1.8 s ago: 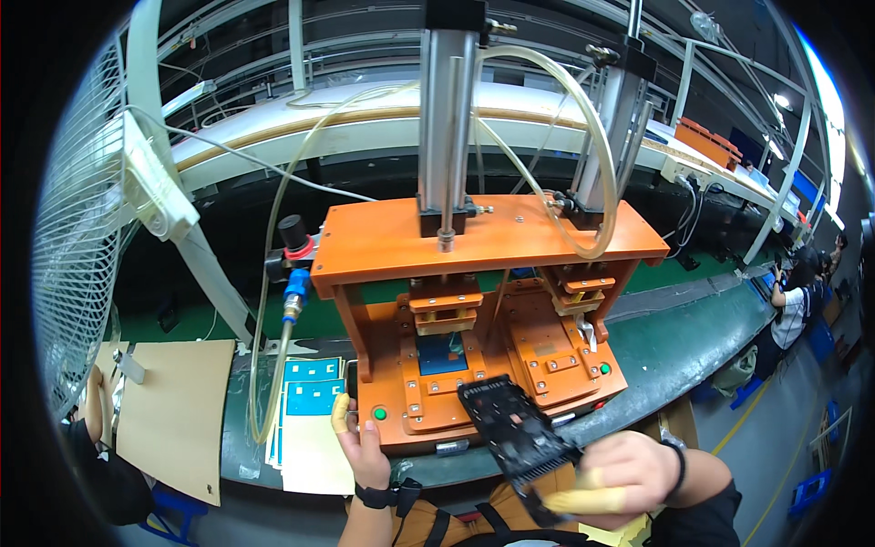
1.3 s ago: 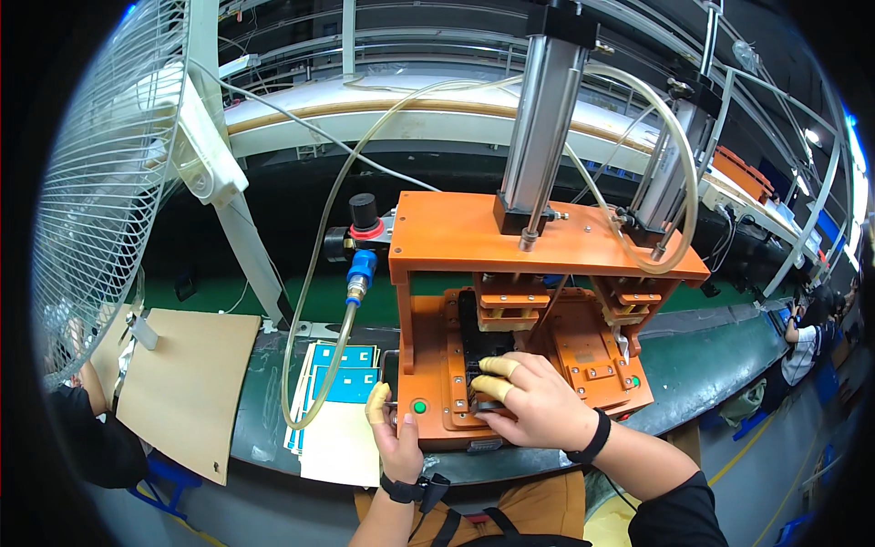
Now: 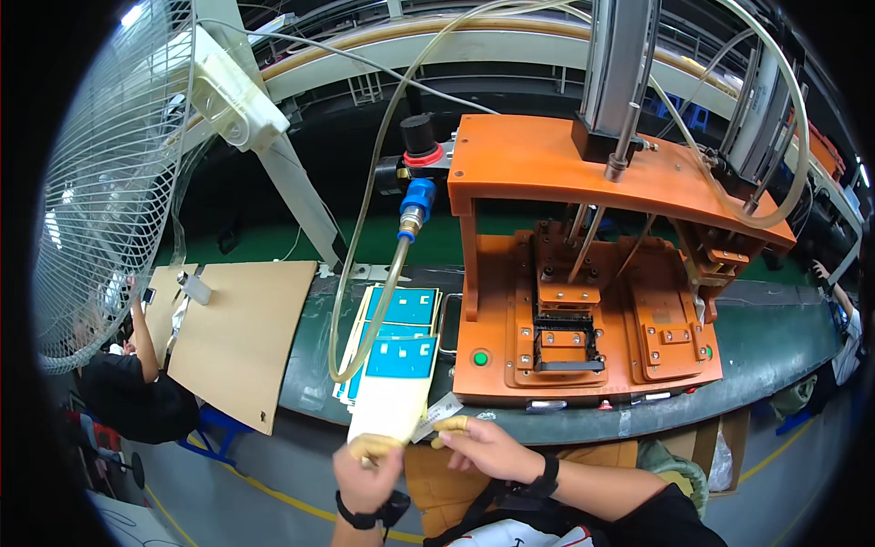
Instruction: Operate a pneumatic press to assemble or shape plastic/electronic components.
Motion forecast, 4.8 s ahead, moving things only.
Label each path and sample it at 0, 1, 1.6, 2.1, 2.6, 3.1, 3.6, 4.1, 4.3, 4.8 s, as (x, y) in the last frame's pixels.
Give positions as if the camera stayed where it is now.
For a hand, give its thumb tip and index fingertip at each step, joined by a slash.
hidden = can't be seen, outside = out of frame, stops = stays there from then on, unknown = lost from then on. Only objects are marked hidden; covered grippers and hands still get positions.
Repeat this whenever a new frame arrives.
black plastic phone frame: (563, 321) (563, 321) (563, 321) (624, 330) (753, 335) hidden hidden hidden hidden hidden
blue adhesive film: (401, 358) (469, 434) (529, 459) (509, 379) (526, 308) (529, 290) (527, 295) (545, 295) (552, 295) (557, 303)
yellow backing sheet: (391, 397) (668, 468) (689, 511) hidden hidden hidden hidden hidden hidden hidden
left hand: (404, 451)/(399, 446) (433, 441)/(432, 427) (494, 448)/(494, 437) (472, 346)/(474, 334) (506, 269)/(508, 249) (518, 261)/(516, 241) (515, 270)/(512, 244) (527, 303)/(519, 270) (523, 303)/(513, 274) (437, 361)/(431, 341)
right hand: (443, 444)/(437, 433) (679, 483)/(679, 485) (633, 445)/(639, 420) (677, 368)/(671, 353) (769, 377)/(763, 371) (695, 281)/(689, 286) (699, 284)/(693, 289) (699, 284)/(694, 289) (700, 284)/(694, 289) (708, 271)/(711, 267)

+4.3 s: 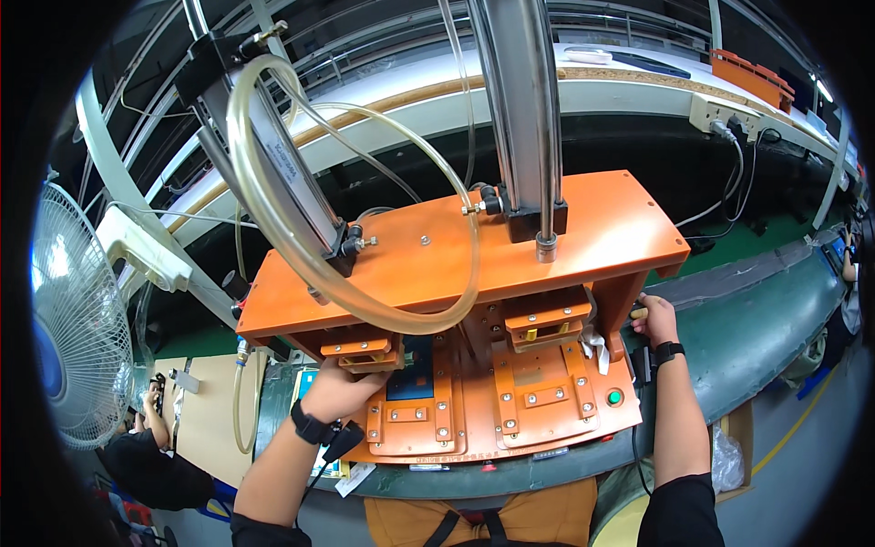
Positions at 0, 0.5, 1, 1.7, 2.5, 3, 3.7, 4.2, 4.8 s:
black plastic phone frame: hidden hidden hidden (766, 352) (397, 382) (397, 382) (407, 401) stops
left hand: (389, 380)/(384, 352) (340, 432)/(336, 416) (331, 450)/(327, 431) (351, 437)/(343, 414) (369, 435)/(356, 408) (372, 436)/(357, 408) (352, 475)/(335, 457) (352, 474)/(343, 465) (283, 433)/(288, 435)
right hand: (643, 294)/(639, 300) (650, 276)/(656, 269) (694, 257)/(694, 251) (785, 390)/(789, 371) (407, 448)/(384, 430) (405, 454)/(393, 410) (365, 513)/(347, 491) (359, 478)/(361, 476) (349, 472)/(357, 477)

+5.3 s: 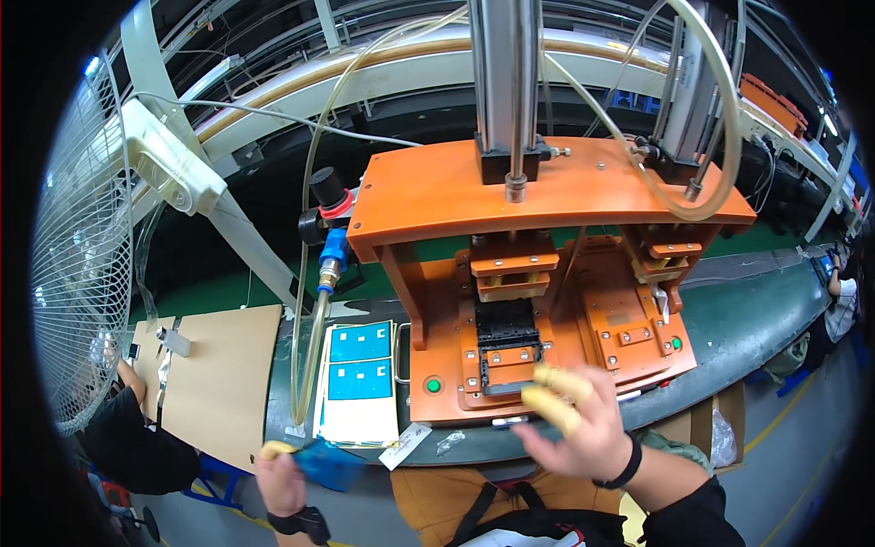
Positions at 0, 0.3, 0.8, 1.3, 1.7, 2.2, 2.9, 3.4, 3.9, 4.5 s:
black plastic phone frame: (507, 339) (523, 335) (722, 310) hidden hidden hidden hidden hidden hidden hidden
black plastic phone frame: hidden hidden hidden hidden hidden hidden hidden hidden (747, 301) (619, 450)
blue adhesive film: (328, 465) (464, 422) (489, 334) (482, 309) (480, 311) (507, 307) (505, 319) stops
left hand: (284, 451)/(285, 445) (419, 385)/(427, 371) (454, 289)/(455, 270) (461, 285)/(459, 265) (464, 293)/(460, 273) (479, 357)/(481, 320) (388, 397)/(379, 377) (382, 403)/(382, 386) (396, 394)/(393, 375) (417, 388)/(400, 359)
right hand: (524, 424)/(528, 398) (570, 370)/(570, 358) (757, 357)/(750, 350) (663, 270)/(657, 279) (663, 276)/(659, 283) (664, 277)/(659, 284) (685, 251)/(690, 233) (699, 242)/(697, 239) (771, 295)/(767, 292) (672, 531)/(673, 508)

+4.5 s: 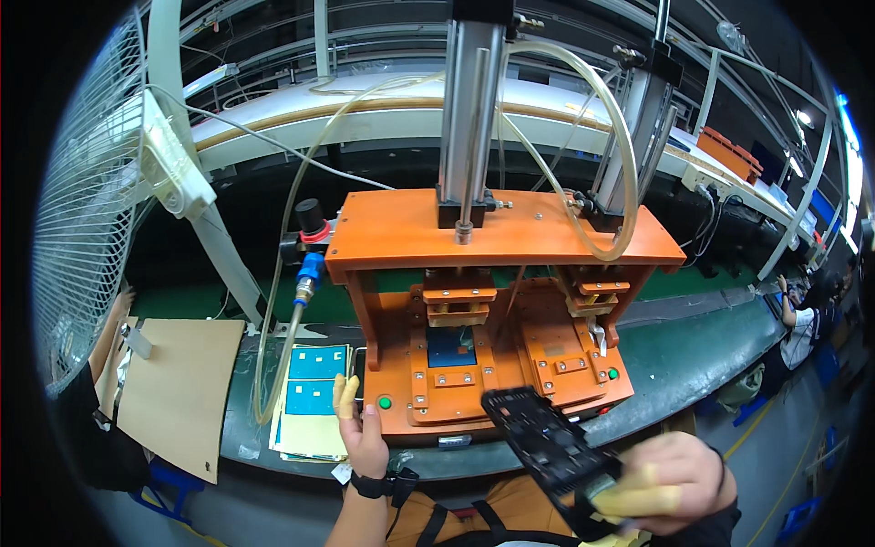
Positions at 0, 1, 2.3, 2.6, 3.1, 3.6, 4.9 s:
black plastic phone frame: (550, 451) (446, 348) (455, 369) (455, 369) (455, 369) (454, 359) hidden
blue adhesive film: (310, 398) (310, 398) (316, 394) (314, 393) (198, 383) (357, 460) (426, 334)
left hand: (369, 407)/(355, 380) (377, 409)/(361, 382) (348, 418)/(336, 401) (340, 410)/(332, 404) (178, 385)/(183, 386) (312, 438)/(310, 434) (406, 316)/(401, 296)
right hand: (611, 525)/(607, 503) (449, 416)/(450, 364) (358, 490)/(345, 460) (354, 488)/(346, 461) (354, 491)/(336, 457) (474, 398)/(469, 383) (614, 314)/(608, 320)

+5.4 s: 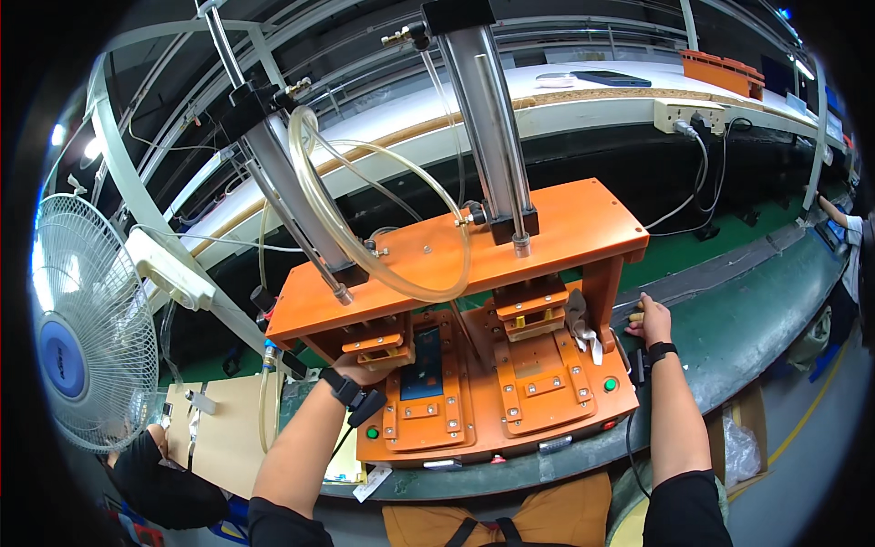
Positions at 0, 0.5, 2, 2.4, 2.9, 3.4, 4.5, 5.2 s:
black plastic phone frame: hidden hidden (699, 300) (502, 465) (414, 387) (409, 381) (417, 396) (417, 396)
blue adhesive film: (333, 398) (333, 398) (333, 398) (333, 398) (333, 398) (333, 398) hidden (367, 492)
yellow backing sheet: (332, 428) (332, 428) (332, 428) (332, 428) (332, 428) (332, 428) (296, 446) (389, 506)
left hand: (408, 355)/(401, 332) (355, 443)/(346, 429) (360, 444)/(362, 423) (371, 444)/(367, 420) (382, 442)/(377, 422) (383, 445)/(371, 425) (306, 459)/(306, 455) (360, 500)/(355, 490)
right hand: (642, 292)/(637, 304) (626, 300)/(624, 308) (726, 313)/(729, 298) outside (426, 440)/(405, 428) (410, 461)/(397, 411) (366, 499)/(363, 484) (416, 515)/(404, 502)

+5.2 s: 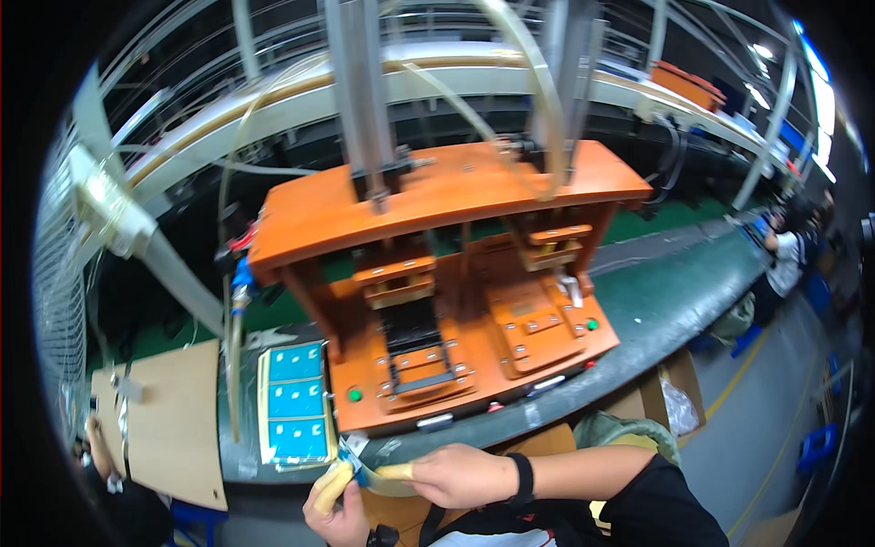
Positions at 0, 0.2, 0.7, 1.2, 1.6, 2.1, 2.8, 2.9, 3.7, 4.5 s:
black plastic phone frame: (414, 342) (414, 342) (414, 342) (423, 333) (660, 318) hidden hidden hidden hidden hidden
black plastic phone frame: hidden hidden hidden hidden hidden hidden hidden hidden (685, 369) (402, 325)
blue adhesive film: (355, 469) (369, 480) (399, 457) (364, 410) (397, 356) (386, 347) (390, 370) (392, 370) (407, 328) hidden
yellow backing sheet: (387, 481) (510, 465) (616, 488) hidden hidden hidden hidden hidden hidden hidden
left hand: (349, 481)/(342, 470) (318, 473)/(321, 466) (352, 447)/(353, 436) (335, 391)/(339, 379) (373, 313)/(370, 294) (379, 300)/(377, 281) (385, 317)/(381, 295) (386, 316)/(383, 294) (386, 364)/(389, 334) (346, 463)/(343, 451)
right hand: (416, 486)/(397, 474) (551, 456)/(542, 450) (614, 427)/(617, 418) (468, 361)/(454, 349) (722, 319)/(714, 311) (578, 246)/(578, 251) (627, 223)/(624, 224) (626, 222)/(623, 221) (730, 366)/(729, 361) (423, 390)/(405, 364)

